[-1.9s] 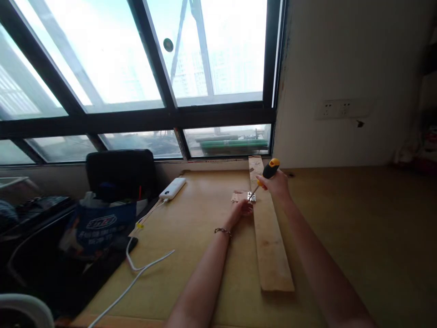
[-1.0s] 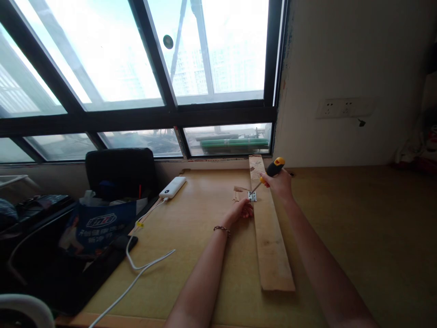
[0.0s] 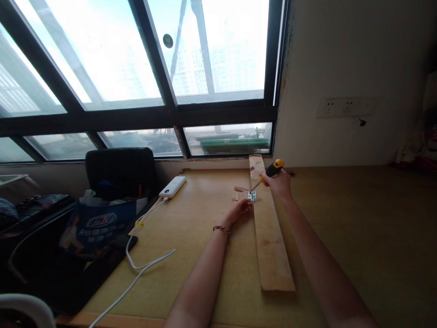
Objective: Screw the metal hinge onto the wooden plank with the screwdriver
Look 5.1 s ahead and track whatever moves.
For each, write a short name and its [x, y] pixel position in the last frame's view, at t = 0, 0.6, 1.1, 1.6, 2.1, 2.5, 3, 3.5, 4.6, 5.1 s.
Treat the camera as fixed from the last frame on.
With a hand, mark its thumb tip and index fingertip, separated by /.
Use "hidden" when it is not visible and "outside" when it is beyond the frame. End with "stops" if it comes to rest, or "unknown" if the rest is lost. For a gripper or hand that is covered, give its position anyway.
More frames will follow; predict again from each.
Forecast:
yellow and black screwdriver: [270, 173] [275, 193] [279, 218] [277, 212] stops
right hand: [260, 174]/[267, 175] [278, 193]/[272, 188] [281, 213]/[272, 211] [258, 193]/[257, 190] [250, 191]/[251, 191] [251, 191]/[251, 192] [251, 188]/[252, 189] [255, 189]/[256, 188] [251, 199]/[251, 198] [252, 196]/[252, 196]

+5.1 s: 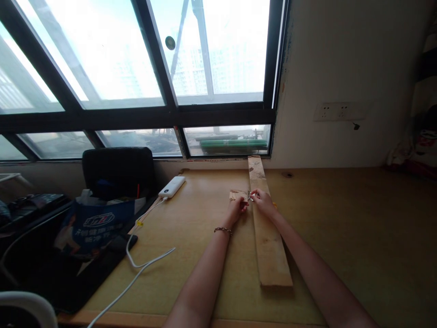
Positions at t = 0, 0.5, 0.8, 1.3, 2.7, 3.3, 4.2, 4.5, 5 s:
small wooden piece: [236, 196] [210, 201] stops
bunch of dark screws: hidden hidden hidden [246, 200] [252, 216] [224, 199] stops
left hand: [244, 198]/[246, 201] [214, 203]/[205, 202] [216, 204]/[213, 203] [245, 209]/[244, 202] [254, 220]/[255, 218] [226, 203]/[225, 202] [221, 202]/[218, 198] [229, 201]/[226, 194] [252, 194]/[254, 194]
right hand: [251, 195]/[252, 196] [251, 195]/[251, 196] [252, 195]/[252, 195] [250, 197]/[250, 197] [260, 205]/[250, 206] [260, 206]/[251, 202] [268, 202]/[258, 199] [271, 200]/[268, 198] [277, 210]/[272, 208]

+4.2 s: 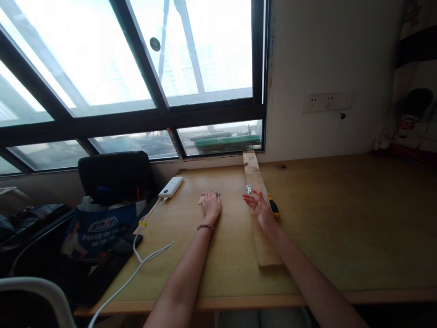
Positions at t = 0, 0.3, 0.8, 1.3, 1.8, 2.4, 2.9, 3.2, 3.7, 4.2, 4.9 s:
yellow and black screwdriver: [273, 205] [272, 201] [272, 197] [277, 176] [264, 155] [260, 161] [257, 160] stops
left hand: [218, 197]/[216, 194] [226, 195]/[223, 190] [247, 187]/[249, 187] [250, 187]/[251, 189] [250, 187]/[253, 190] [251, 188]/[253, 190] [250, 188]/[253, 190] [250, 188]/[252, 190] [250, 188]/[252, 189] [249, 192]/[251, 191] [249, 192]/[252, 195]
right hand: [260, 192]/[252, 191] [263, 190]/[261, 189] [271, 200]/[267, 199] [277, 182]/[274, 174] [265, 159]/[268, 161] [258, 164]/[263, 165] [253, 165]/[259, 163] [253, 169]/[254, 165] [253, 162]/[260, 165] stops

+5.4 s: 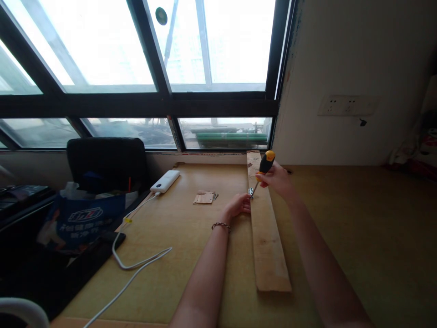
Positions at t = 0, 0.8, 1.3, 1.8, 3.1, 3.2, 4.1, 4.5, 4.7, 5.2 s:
yellow and black screwdriver: [264, 167] [264, 167] [275, 161] [273, 164] [287, 216] [288, 216] [288, 212] stops
left hand: [252, 197]/[255, 201] [252, 197]/[254, 200] [253, 197]/[255, 196] [253, 197]/[253, 196] [253, 197]/[255, 196] [253, 196]/[255, 197] [253, 197]/[254, 197] [253, 195]/[254, 196] [252, 194]/[252, 191] [252, 191]/[251, 189]
right hand: [255, 175]/[262, 170] [257, 174]/[262, 168] [266, 163]/[278, 161] [264, 165]/[276, 162] [290, 214]/[281, 211] [292, 214]/[281, 210] [299, 207]/[290, 200] [259, 194]/[254, 193] stops

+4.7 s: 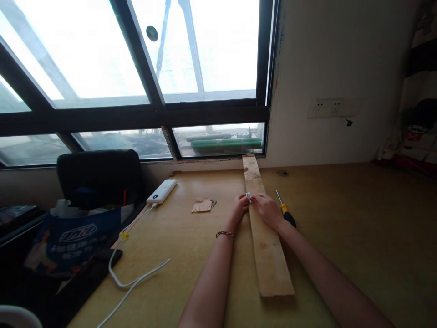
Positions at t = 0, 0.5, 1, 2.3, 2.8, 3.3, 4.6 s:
left hand: [250, 199]/[250, 195] [250, 196]/[249, 194] [251, 194]/[251, 192] [253, 203]/[251, 202] [253, 201]/[250, 201] [253, 203]/[250, 203] [238, 195]/[239, 200]

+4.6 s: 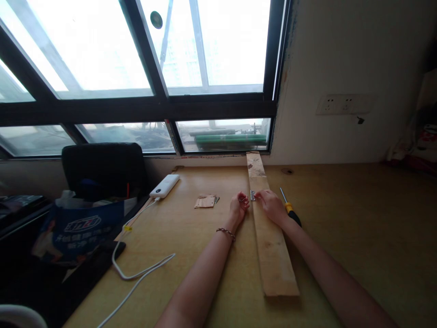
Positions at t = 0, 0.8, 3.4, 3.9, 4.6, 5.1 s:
metal hinge: [253, 195] [251, 194] [204, 205] stops
small metal bolt with nut: [244, 201] hidden hidden [248, 234] [256, 226] [255, 227]
left hand: [242, 191]/[243, 197] [251, 195]/[249, 199] [239, 214]/[256, 225] [239, 216]/[254, 218] [256, 231]/[257, 225] [255, 231]/[258, 227]
right hand: [260, 197]/[257, 197] [260, 197]/[255, 193] [245, 243]/[238, 239] [249, 237]/[246, 233] [256, 225]/[256, 222] [256, 226]/[254, 224]

